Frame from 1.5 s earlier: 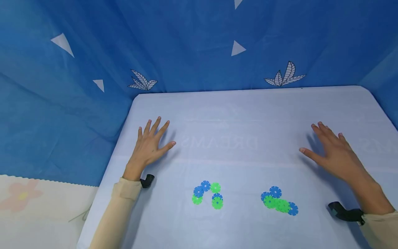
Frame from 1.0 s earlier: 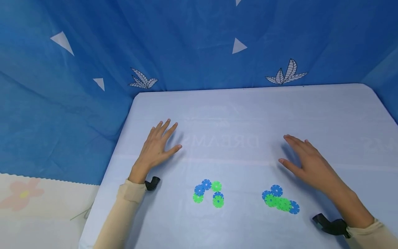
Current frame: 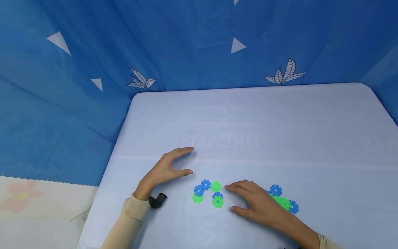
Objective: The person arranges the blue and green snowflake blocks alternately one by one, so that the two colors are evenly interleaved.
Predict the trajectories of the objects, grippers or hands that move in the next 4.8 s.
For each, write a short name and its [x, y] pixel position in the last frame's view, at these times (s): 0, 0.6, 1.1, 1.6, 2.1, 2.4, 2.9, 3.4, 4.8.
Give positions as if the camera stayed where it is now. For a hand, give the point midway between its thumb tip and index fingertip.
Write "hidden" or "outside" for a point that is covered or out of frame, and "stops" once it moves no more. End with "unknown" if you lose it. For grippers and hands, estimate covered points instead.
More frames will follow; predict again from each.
blue snowflake block: [198, 190] [198, 190] [198, 190] [199, 190] [199, 190] [200, 190] [200, 190] [199, 190] [203, 151]
left hand: [192, 163] [196, 185] [197, 191] [198, 192] [199, 192] [199, 192] [199, 193] [199, 193] [202, 150]
right hand: [228, 200] [219, 205] [215, 205] [215, 208] stops

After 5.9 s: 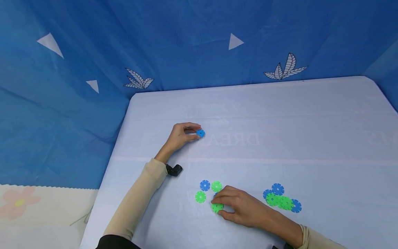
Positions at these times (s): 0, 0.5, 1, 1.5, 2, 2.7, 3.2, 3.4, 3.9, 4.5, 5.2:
blue snowflake block: [200, 133] [208, 132] stops
green snowflake block: [217, 207] [217, 208] [216, 208] [220, 200] [221, 172] [219, 146] [220, 139] [220, 137] [218, 134] stops
right hand: [214, 212] [214, 212] [214, 212] [217, 204] [219, 176] [217, 148] [218, 140] [218, 138] stops

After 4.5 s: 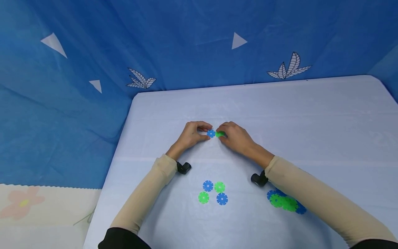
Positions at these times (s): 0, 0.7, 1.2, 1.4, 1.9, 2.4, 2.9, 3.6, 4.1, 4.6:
blue snowflake block: [208, 186] [208, 186] [208, 186] [208, 186] [208, 186] [208, 186] [208, 190] [214, 181] [220, 172] [226, 158]
left hand: [211, 133] [211, 133] [211, 133] [211, 133] [212, 133] [220, 131] stops
right hand: [218, 135] [221, 136] [220, 162] [217, 173] [210, 188] [207, 192] [206, 192] [212, 184] [217, 174] [223, 160]

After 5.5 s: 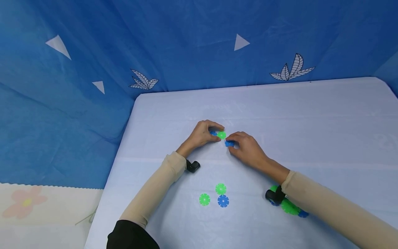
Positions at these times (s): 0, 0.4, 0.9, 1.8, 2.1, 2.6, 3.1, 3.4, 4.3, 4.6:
right hand: [228, 144] [229, 139] [229, 136] [228, 136] [230, 136] [233, 136] [233, 136] [232, 136] [217, 166] [207, 191]

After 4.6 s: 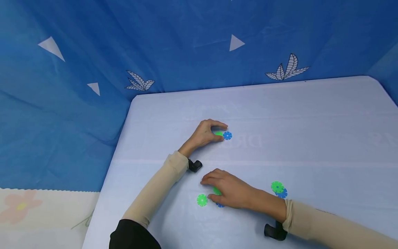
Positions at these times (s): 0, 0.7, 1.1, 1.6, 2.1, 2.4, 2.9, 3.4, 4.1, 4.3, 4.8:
green snowflake block: [202, 200] [202, 204] [201, 204] [199, 206] [200, 207] [203, 200] [211, 189] [219, 177] [226, 165] [228, 161] [234, 151]
right hand: [204, 192] [200, 208] [201, 206] [199, 206] [199, 206] [203, 201] [209, 192] [217, 179] [224, 167] [227, 163] [233, 152]

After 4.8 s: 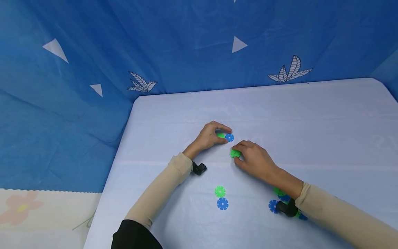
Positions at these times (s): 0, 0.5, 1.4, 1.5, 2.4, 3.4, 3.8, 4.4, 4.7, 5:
green snowflake block: [236, 153] [238, 145] [239, 140] stops
left hand: [230, 137] [231, 136] [231, 137] [231, 137] [231, 137] [231, 136] [235, 135] [243, 137] stops
right hand: [235, 154] [237, 146] [238, 141] [239, 140] [239, 139] [236, 153] [222, 179] [224, 203] [222, 209] [222, 209]

